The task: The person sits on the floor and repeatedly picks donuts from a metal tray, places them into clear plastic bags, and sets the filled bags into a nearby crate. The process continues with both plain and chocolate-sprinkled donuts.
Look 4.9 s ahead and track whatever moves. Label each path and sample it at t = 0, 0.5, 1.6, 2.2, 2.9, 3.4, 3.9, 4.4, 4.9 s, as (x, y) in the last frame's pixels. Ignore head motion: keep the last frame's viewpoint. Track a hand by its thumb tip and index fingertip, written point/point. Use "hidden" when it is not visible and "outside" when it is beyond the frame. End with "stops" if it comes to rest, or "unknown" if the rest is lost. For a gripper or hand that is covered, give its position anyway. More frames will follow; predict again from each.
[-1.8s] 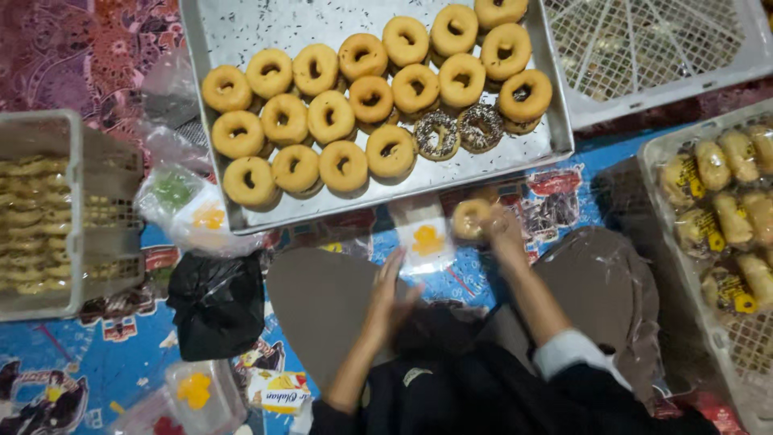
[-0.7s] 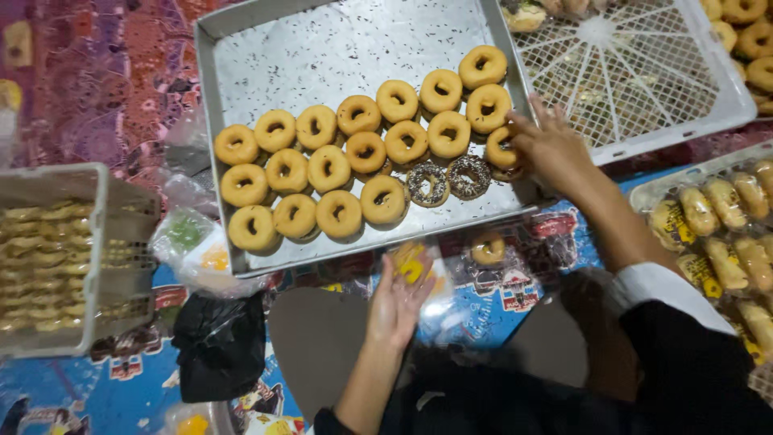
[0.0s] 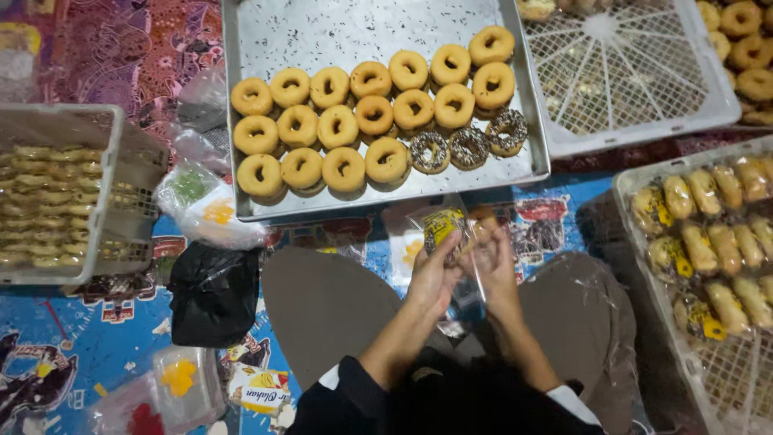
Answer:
wrapped donut: (479, 227) (479, 227) (479, 227) (533, 283) hidden hidden hidden hidden hidden
golden donut with sprinkled side: (453, 238) (471, 321) (375, 316) (507, 280) hidden hidden hidden hidden hidden
golden donut with sprinkled side: (386, 160) (386, 160) (386, 160) (386, 160) (386, 160) (386, 160) (374, 177) (418, 280) (418, 255)
clear bag with yellow label: (444, 232) (469, 323) (375, 314) (525, 269) hidden hidden hidden hidden hidden
clear bag with yellow label: hidden hidden hidden hidden (424, 252) (406, 274) (321, 270) (387, 233) (420, 248)
left hand: (451, 236)/(456, 229) (466, 304)/(472, 303) (358, 328)/(357, 318) (487, 298)/(489, 285) (404, 267)/(398, 255) (402, 278)/(386, 251) (302, 260)/(324, 249) (390, 230)/(400, 212) (413, 258)/(395, 236)
right hand: (468, 269)/(486, 227) (492, 312)/(481, 285) (392, 317)/(390, 318) (526, 303)/(539, 256) (681, 332)/(751, 315) (396, 236)/(396, 233) (394, 198)/(374, 183) (434, 268)/(415, 264) (442, 268)/(433, 252)

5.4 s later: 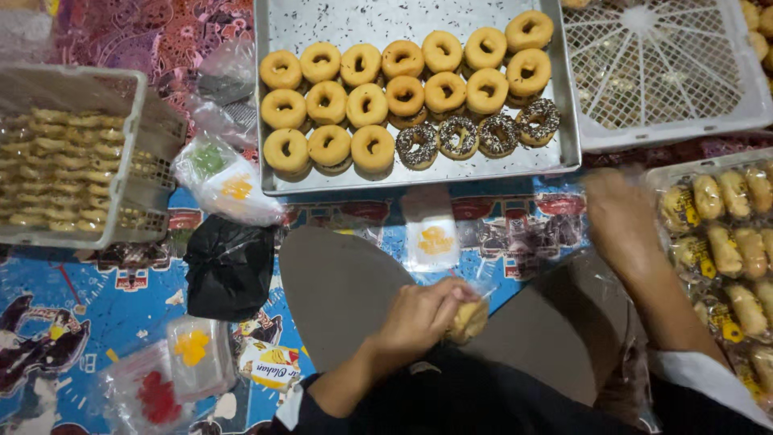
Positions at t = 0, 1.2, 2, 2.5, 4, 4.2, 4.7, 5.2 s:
golden donut with sprinkled side: (466, 319) hidden (487, 226) (487, 226) (487, 226) (487, 226) hidden hidden
golden donut with sprinkled side: (373, 147) (373, 147) (378, 161) (418, 253) (401, 334) (335, 263) (482, 216) (491, 217)
clear bag with yellow label: (467, 315) hidden (487, 226) (487, 226) (487, 226) (487, 226) hidden hidden
clear bag with yellow label: (432, 240) (428, 251) (335, 240) (372, 213) (400, 336) (335, 267) (482, 216) (491, 217)
clear bag with yellow label: hidden hidden hidden hidden (430, 249) (430, 249) (430, 249) (439, 264)
left hand: (466, 303)/(478, 306) (420, 259)/(404, 235) (318, 244)/(339, 231) (397, 228)/(394, 197) (387, 281)/(405, 282) (329, 304)/(332, 301) (413, 267)/(404, 246) (434, 265)/(418, 252)
right hand: (549, 229)/(549, 209) (469, 221)/(476, 212) (376, 195)/(393, 139) (436, 242)/(419, 240) (430, 292)/(424, 292) (382, 281)/(379, 278) (494, 230)/(506, 216) (445, 210)/(448, 199)

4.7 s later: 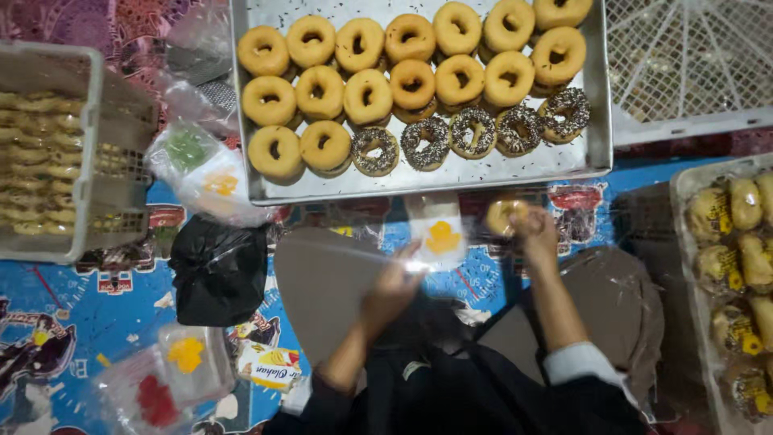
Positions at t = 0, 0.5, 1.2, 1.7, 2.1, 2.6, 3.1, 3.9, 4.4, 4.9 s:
golden donut with sprinkled side: (507, 217) (519, 221) (519, 221) (519, 221) (519, 221) (519, 221) (519, 221) (745, 324) outside hidden
golden donut with sprinkled side: (325, 145) (325, 145) (356, 170) (401, 240) (463, 333) (494, 358) (396, 335) (512, 215) outside hidden
clear bag with yellow label: (507, 217) (519, 221) (519, 221) (519, 221) (519, 221) (519, 221) (519, 221) (745, 324) outside hidden
clear bag with yellow label: (440, 238) (452, 255) (317, 223) (399, 234) (464, 315) (493, 350) (399, 324) (507, 216) outside hidden
left hand: (428, 272)/(419, 247) (446, 255)/(429, 239) (293, 222)/(324, 202) (410, 238)/(421, 221) (449, 287)/(459, 287) (485, 360)/(507, 348) (361, 294)/(365, 288) (484, 222)/(477, 210) (528, 314)/(534, 291) (429, 250)/(419, 232)
right hand: (515, 223)/(529, 208) (461, 197)/(464, 184) (378, 188)/(376, 168) (428, 253)/(443, 210) (486, 295)/(477, 274) (495, 364)/(486, 347) (398, 271)/(387, 280) (516, 213)/(512, 209) outside unknown

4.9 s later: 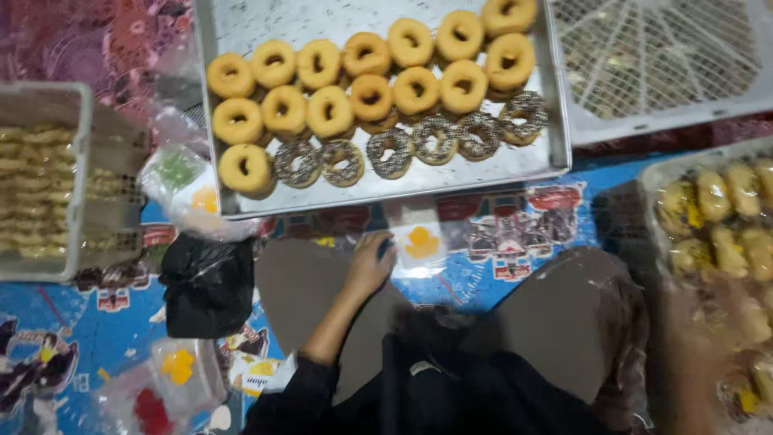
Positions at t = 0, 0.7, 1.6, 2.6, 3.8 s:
golden donut with sprinkled side: (245, 168) (245, 168) (368, 266) (453, 360) (479, 221)
clear bag with yellow label: (419, 243) (387, 230) (350, 237) (456, 356) (479, 221)
clear bag with yellow label: hidden hidden hidden (386, 271) (418, 250)
left hand: (399, 254)/(389, 237) (378, 253)/(364, 232) (356, 240)/(363, 221) (435, 373)/(459, 345) (410, 254)/(396, 214)

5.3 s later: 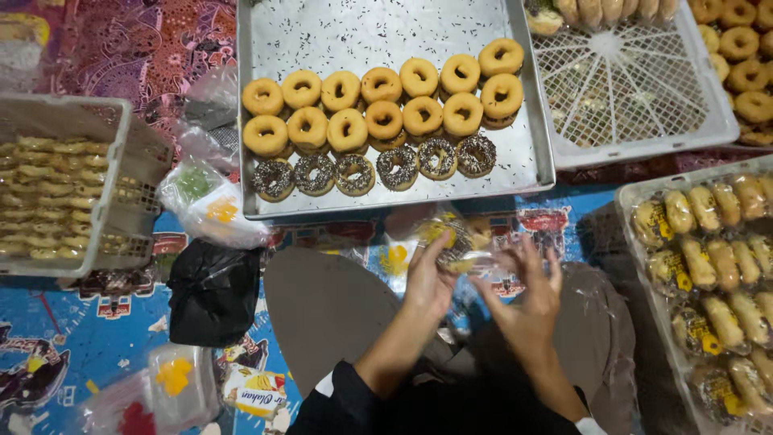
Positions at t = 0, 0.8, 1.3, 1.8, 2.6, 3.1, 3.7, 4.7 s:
chocolate-sprinkled donut: (452, 242) (392, 258) (350, 270) (460, 233) (479, 218) stops
chocolate-sprinkled donut: (476, 155) (476, 155) (476, 155) (476, 155) (476, 155) (483, 157) (430, 232) (452, 337)
clear bag with yellow label: (442, 236) (386, 258) (350, 273) (459, 232) (479, 218) stops
clear bag with yellow label: (394, 260) (394, 260) (394, 260) (394, 260) (415, 258) (383, 220) (419, 227) (450, 334)
left hand: (446, 233)/(447, 223) (456, 349)/(467, 342) (338, 302)/(340, 299) (386, 269)/(370, 251) (413, 266)/(387, 244) (366, 221)/(395, 214) (437, 229)/(441, 224) (422, 301)/(447, 290)
right hand: (473, 279)/(523, 227) (496, 311)/(491, 272) (390, 288)/(385, 286) (465, 235)/(473, 229) (417, 255)/(418, 248) (472, 185)/(505, 114) (464, 269)/(505, 216) (443, 345)/(441, 339)

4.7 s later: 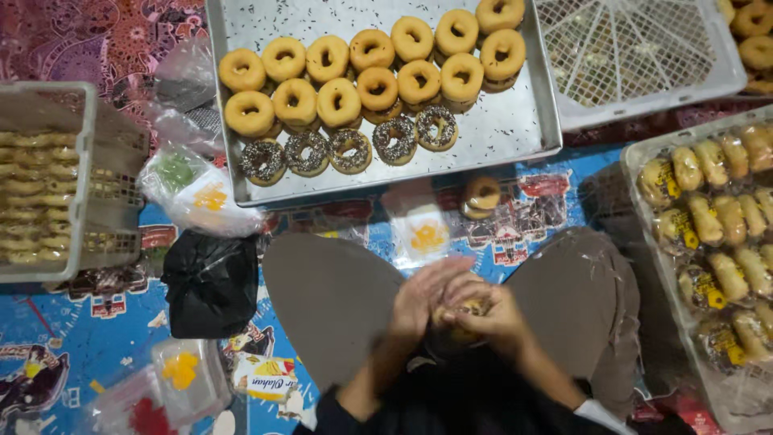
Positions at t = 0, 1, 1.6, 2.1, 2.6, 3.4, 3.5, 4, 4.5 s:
chocolate-sprinkled donut: (482, 195) hidden (707, 348) hidden hidden hidden hidden hidden hidden
chocolate-sprinkled donut: (465, 314) (484, 196) (672, 337) hidden hidden hidden hidden hidden hidden
chocolate-sprinkled donut: (436, 128) (436, 128) (436, 128) (436, 128) (436, 128) (436, 128) (436, 128) (459, 177) (411, 208)
clear bag with yellow label: (482, 195) hidden (707, 348) hidden hidden hidden hidden hidden hidden
clear bag with yellow label: (465, 314) (491, 191) (714, 331) hidden hidden hidden hidden hidden hidden
clear bag with yellow label: (424, 238) (424, 238) (424, 238) (424, 238) (424, 238) (411, 217) (395, 212) (377, 193) (410, 206)
left hand: (433, 281)/(459, 269) (473, 202)/(466, 196) (617, 356)/(627, 319) (454, 257)/(450, 241) (405, 214)/(382, 209) (403, 220)/(385, 209) (362, 209)/(367, 200) (354, 192)/(378, 176) (419, 203)/(435, 197)
right hand: (456, 323)/(454, 317) (488, 196)/(498, 185) (661, 371)/(689, 315) (704, 385)/outside (428, 247)/(440, 199) (418, 224)/(410, 207) (413, 233)/(401, 219) (457, 198)/(504, 125) (451, 249)/(485, 189)

